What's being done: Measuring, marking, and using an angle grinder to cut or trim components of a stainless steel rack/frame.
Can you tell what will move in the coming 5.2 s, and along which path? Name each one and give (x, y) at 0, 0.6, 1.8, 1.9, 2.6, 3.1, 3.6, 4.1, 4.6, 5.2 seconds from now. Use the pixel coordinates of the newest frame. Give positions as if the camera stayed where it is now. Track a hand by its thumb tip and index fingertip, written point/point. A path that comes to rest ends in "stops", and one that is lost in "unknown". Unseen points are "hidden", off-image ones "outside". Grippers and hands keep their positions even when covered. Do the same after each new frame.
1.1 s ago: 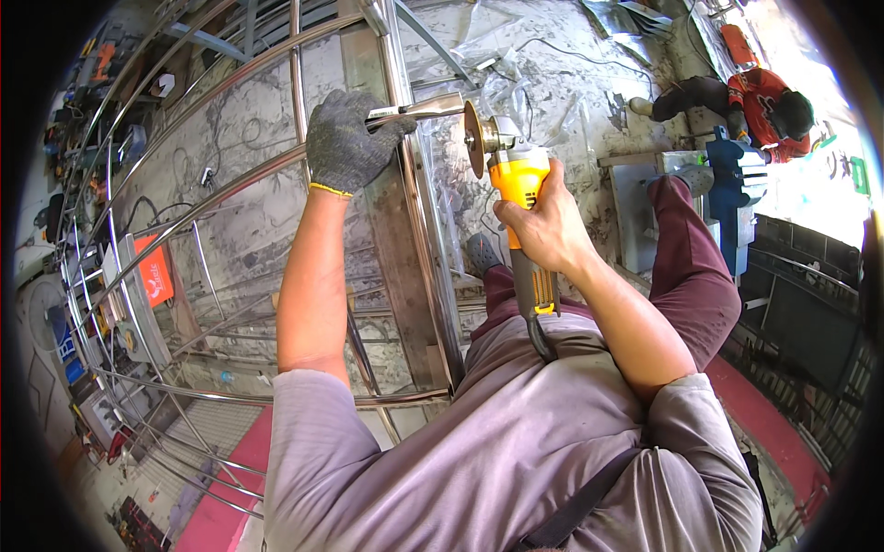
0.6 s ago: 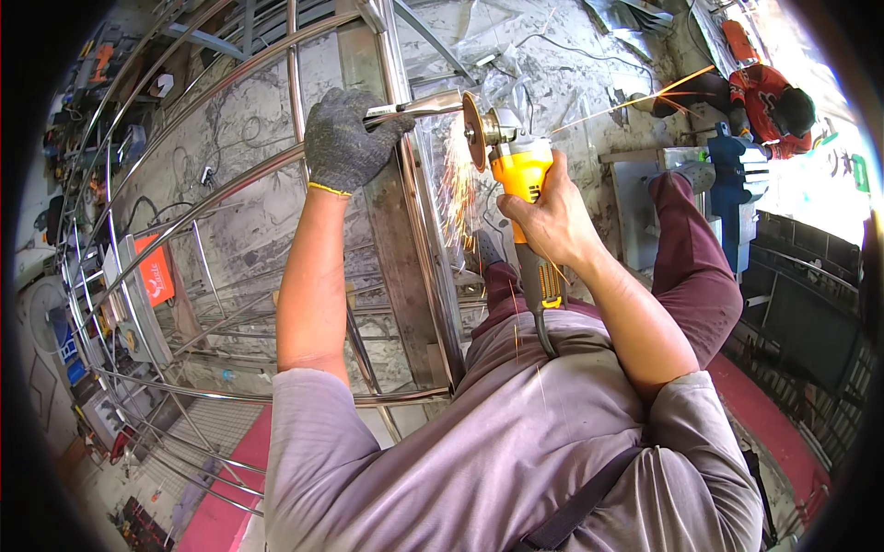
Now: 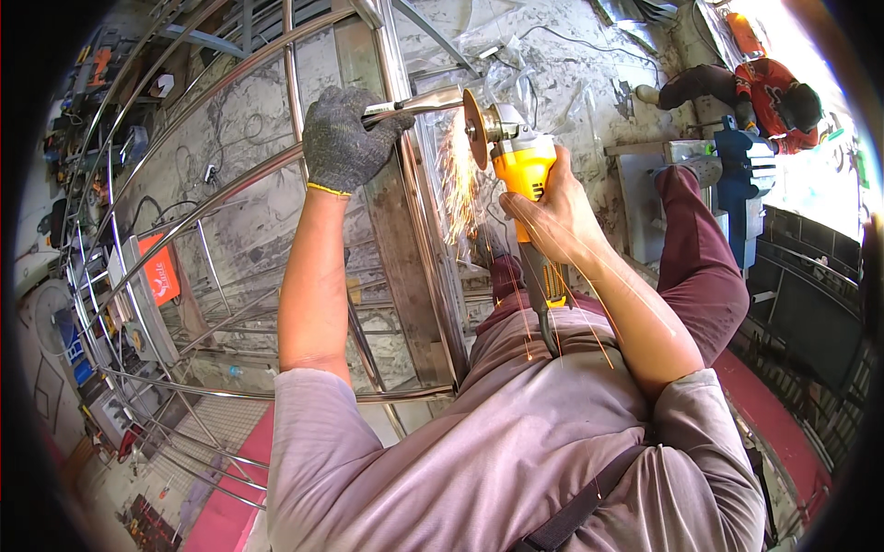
yellow angle grinder: (526, 184) (525, 177) (523, 171) (522, 171) (523, 164) (525, 186) (662, 179) (677, 193) stops
curved stainless steel tube: (269, 164) (269, 164) (272, 164) (270, 165) (270, 165) (268, 165) (248, 192) (225, 236) (230, 235) (232, 237)
white marker pen: (381, 108) (379, 110) (381, 113) (380, 113) (383, 114) (382, 109) (382, 141) (349, 194) (357, 194) (359, 192)
left hand: (418, 118)/(379, 112) (414, 120)/(378, 109) (417, 122)/(378, 115) (412, 120)/(381, 111) (414, 121)/(382, 113) (414, 118)/(380, 110) (382, 142)/(376, 125) (344, 195)/(338, 172) (346, 199)/(342, 172) (347, 195)/(346, 178)
right hand: (511, 194)/(543, 156) (510, 186)/(546, 156) (506, 182)/(538, 148) (506, 181)/(537, 147) (508, 173)/(537, 140) (511, 194)/(542, 160) (652, 171)/(655, 157) (675, 187)/(671, 177) stops

